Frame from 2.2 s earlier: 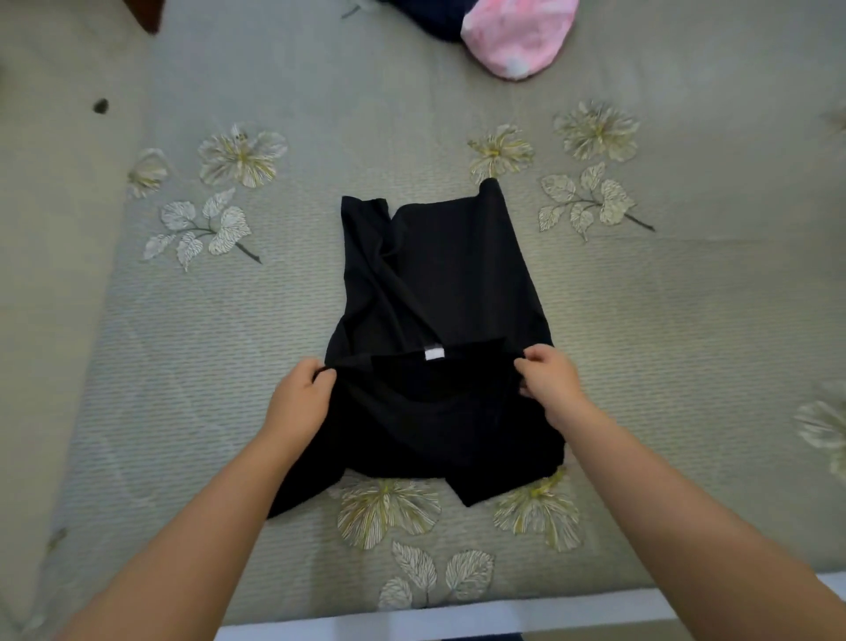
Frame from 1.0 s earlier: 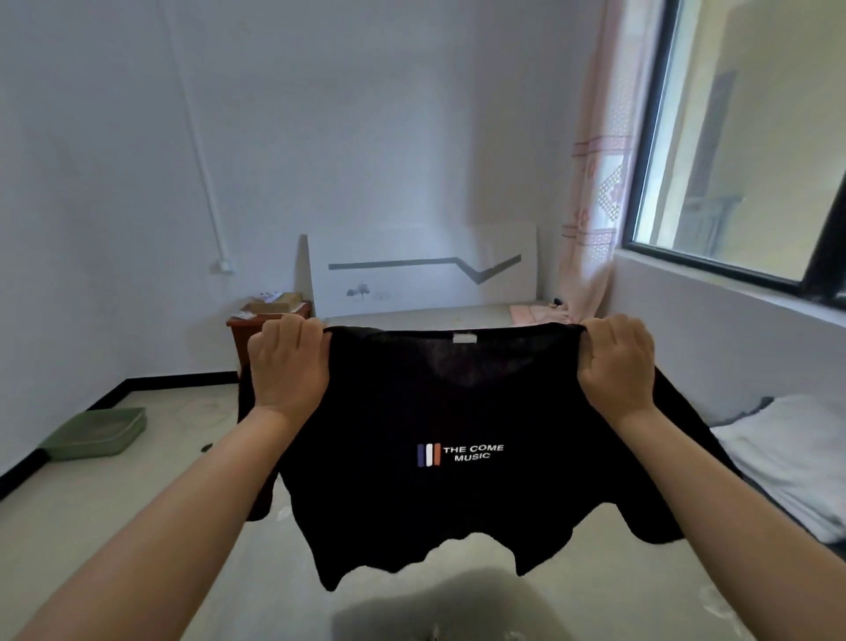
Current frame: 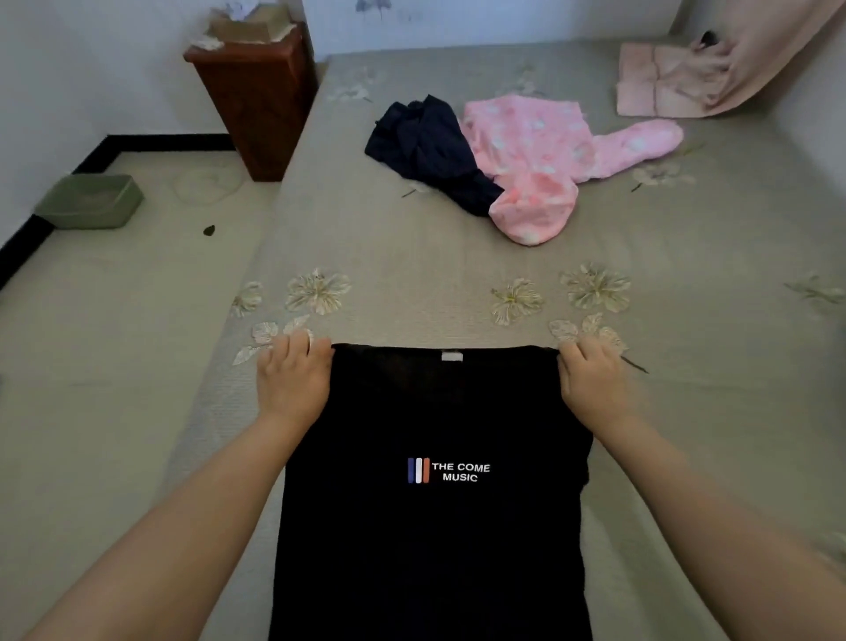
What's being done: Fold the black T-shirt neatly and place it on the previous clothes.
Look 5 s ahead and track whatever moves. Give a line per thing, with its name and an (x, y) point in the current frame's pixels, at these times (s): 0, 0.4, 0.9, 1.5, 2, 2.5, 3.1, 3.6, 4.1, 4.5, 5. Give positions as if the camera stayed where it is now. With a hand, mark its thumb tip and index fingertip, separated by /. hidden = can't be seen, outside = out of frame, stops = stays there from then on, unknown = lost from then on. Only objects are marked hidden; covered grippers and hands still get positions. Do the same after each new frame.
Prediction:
black T-shirt with logo: (436, 529) (432, 479) (428, 435) (424, 419) (444, 426) (445, 427) (448, 436) (452, 430) (444, 448) (430, 448) (419, 451)
left hand: (327, 354)/(313, 363) (348, 336)/(343, 340) (373, 309)/(365, 313) (450, 355)/(454, 348) (473, 373)/(463, 363) (474, 375)/(460, 365) (476, 375)/(461, 362) (473, 377)/(463, 359) (471, 377)/(465, 355) (432, 356)/(427, 334) (315, 363)/(312, 372)
right hand: (568, 354)/(571, 368) (526, 339)/(532, 343) (511, 318)/(513, 316) (533, 316)/(530, 318) (556, 346)/(550, 345) (601, 344)/(605, 338) (596, 404)/(610, 412) (534, 401)/(538, 396) (520, 419)/(530, 408) (514, 419)/(531, 402) (381, 384)/(392, 358)

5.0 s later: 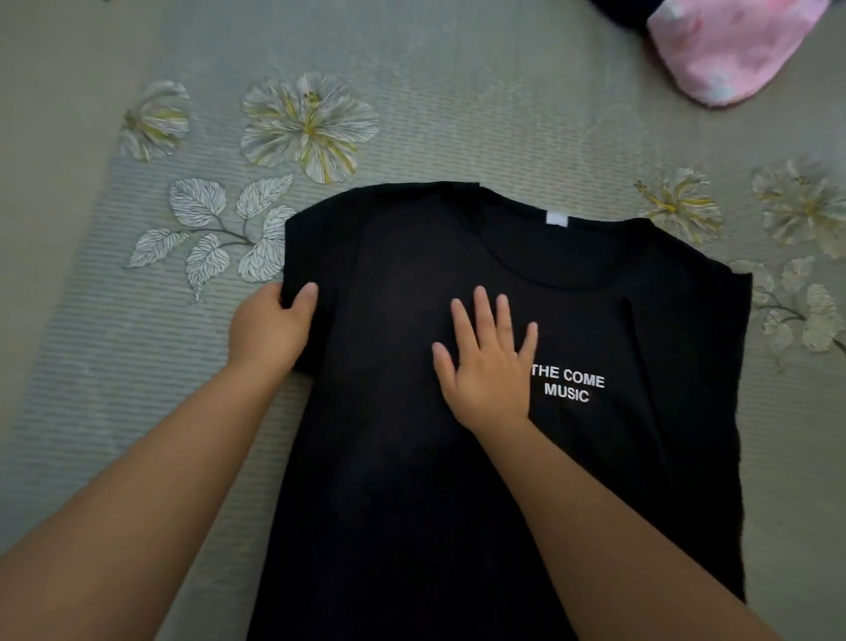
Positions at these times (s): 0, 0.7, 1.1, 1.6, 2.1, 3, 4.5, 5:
black T-shirt with logo: (509, 482) (486, 457) (500, 471) (516, 474) (523, 518) (524, 569) outside outside
left hand: (308, 281)/(301, 295) (268, 252)/(242, 205) (269, 293)/(222, 282) (335, 242)/(329, 213) (387, 443)/(369, 380) outside outside outside
right hand: (436, 338)/(457, 289) (435, 337)/(459, 308) (433, 338)/(458, 302) (460, 323)/(458, 290) (579, 522)/(576, 471) outside outside outside

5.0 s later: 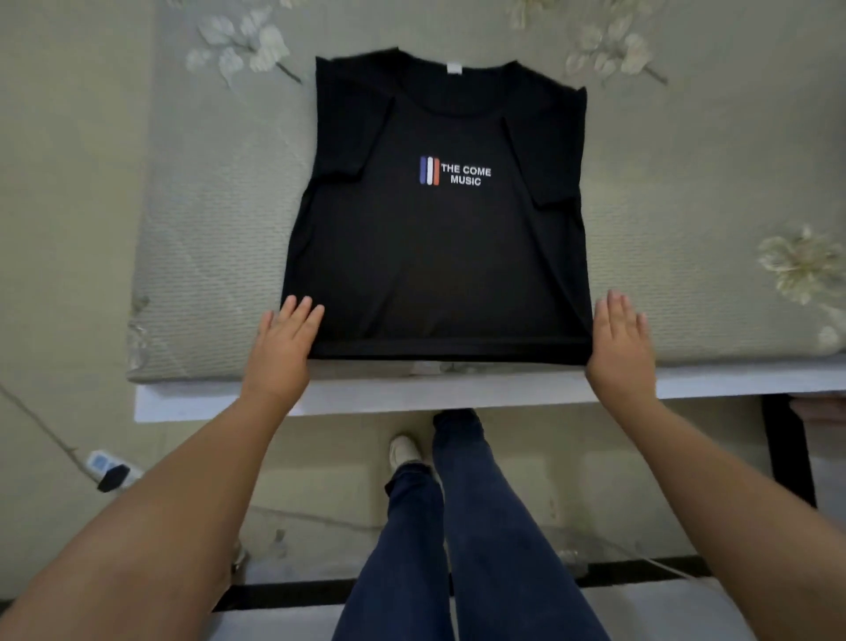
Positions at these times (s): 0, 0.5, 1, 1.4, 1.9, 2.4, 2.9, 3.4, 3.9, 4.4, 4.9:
black T-shirt with logo: (443, 231) (468, 105) (455, 97) (460, 87) (477, 107) (546, 118) (594, 95) (510, 156) (502, 159) (624, 149) outside
left hand: (286, 349)/(310, 294) (312, 96)/(317, 36) (334, 45)/(345, 8) (389, 77)/(388, 71) (466, 126)/(476, 103) (566, 97)/(576, 104) (534, 71)/(552, 63) (373, 185)/(395, 167) (426, 179)/(463, 163) (511, 149)/(558, 128) outside
right hand: (613, 346)/(609, 295) (616, 111)/(621, 66) (575, 68)/(576, 34) (559, 78)/(568, 56) (588, 183)/(608, 188) (567, 225)/(579, 221) (670, 165)/(666, 146) (501, 286)/(493, 282) (464, 289)/(484, 266) (639, 254)/(639, 197) outside

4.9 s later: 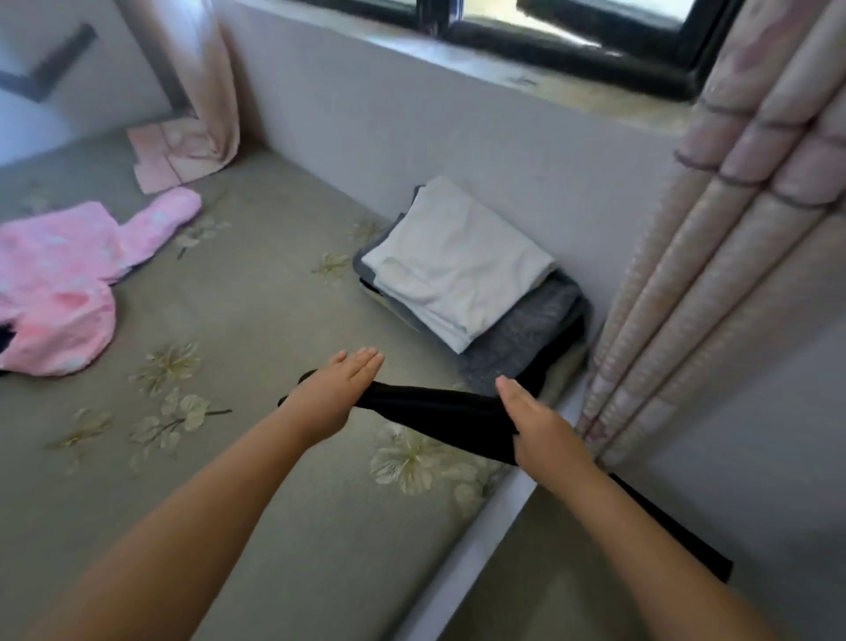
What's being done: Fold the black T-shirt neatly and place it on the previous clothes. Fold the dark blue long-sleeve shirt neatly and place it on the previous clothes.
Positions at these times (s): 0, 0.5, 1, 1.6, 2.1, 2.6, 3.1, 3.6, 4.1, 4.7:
black T-shirt with logo: (430, 412) (495, 160) (468, 217) (478, 217) (478, 217) hidden hidden hidden hidden hidden
left hand: (342, 381)/(383, 337) (427, 112)/(456, 78) (432, 276)/(440, 254) (378, 275)/(372, 252) outside unknown
right hand: (519, 418)/(497, 361) (585, 155)/(573, 111) (477, 312)/(481, 285) (435, 287)/(422, 265) (175, 598)/(116, 566) unknown

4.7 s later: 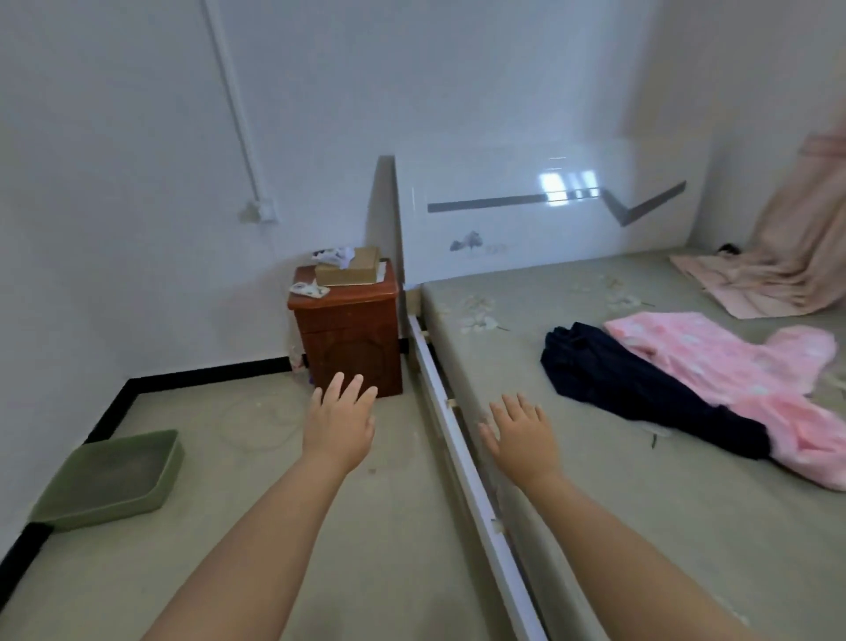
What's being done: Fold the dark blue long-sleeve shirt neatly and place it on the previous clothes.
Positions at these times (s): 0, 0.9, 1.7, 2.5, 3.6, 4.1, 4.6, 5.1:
dark blue long-sleeve shirt: (634, 383) (634, 383) (589, 376) (570, 392) (601, 468) (750, 429) (789, 335) (635, 363)
left hand: (372, 410)/(374, 379) (551, 341)/(559, 335) (546, 362)/(546, 356) (567, 393)/(567, 399) (698, 517)/(691, 522) outside (721, 183)/(723, 180) (644, 178)/(648, 167)
right hand: (480, 419)/(490, 391) (608, 377)/(625, 380) (589, 406)/(586, 411) (639, 438)/(642, 445) (603, 532)/(601, 521) outside outside (822, 275)/outside

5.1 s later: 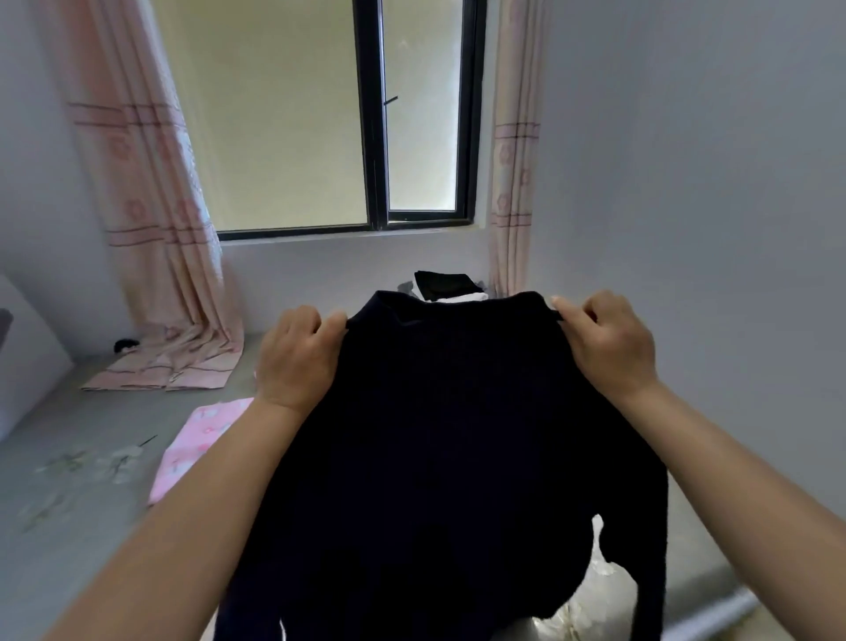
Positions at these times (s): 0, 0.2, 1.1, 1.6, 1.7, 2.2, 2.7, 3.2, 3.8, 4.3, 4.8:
dark blue long-sleeve shirt: (443, 476) (446, 493) (437, 464) (442, 499) (441, 499) (446, 501) (454, 517) (453, 492) (469, 488) (469, 502) (451, 507)
left hand: (339, 330)/(336, 318) (344, 356)/(343, 346) (379, 407)/(378, 403) (411, 456)/(402, 445) (411, 455)/(400, 441) (410, 440)/(400, 428) (471, 488)/(458, 472) (500, 475)/(487, 460) (509, 472)/(495, 459) (426, 519)/(408, 510) (424, 493)/(417, 477)
right hand: (566, 328)/(561, 306) (531, 341)/(525, 323) (462, 400)/(459, 393) (446, 436)/(446, 426) (450, 430)/(448, 424) (459, 419)/(449, 414) (533, 500)/(539, 499) (584, 441)/(580, 442) (571, 478)/(573, 482) (438, 424)/(438, 425) (494, 454)/(493, 449)

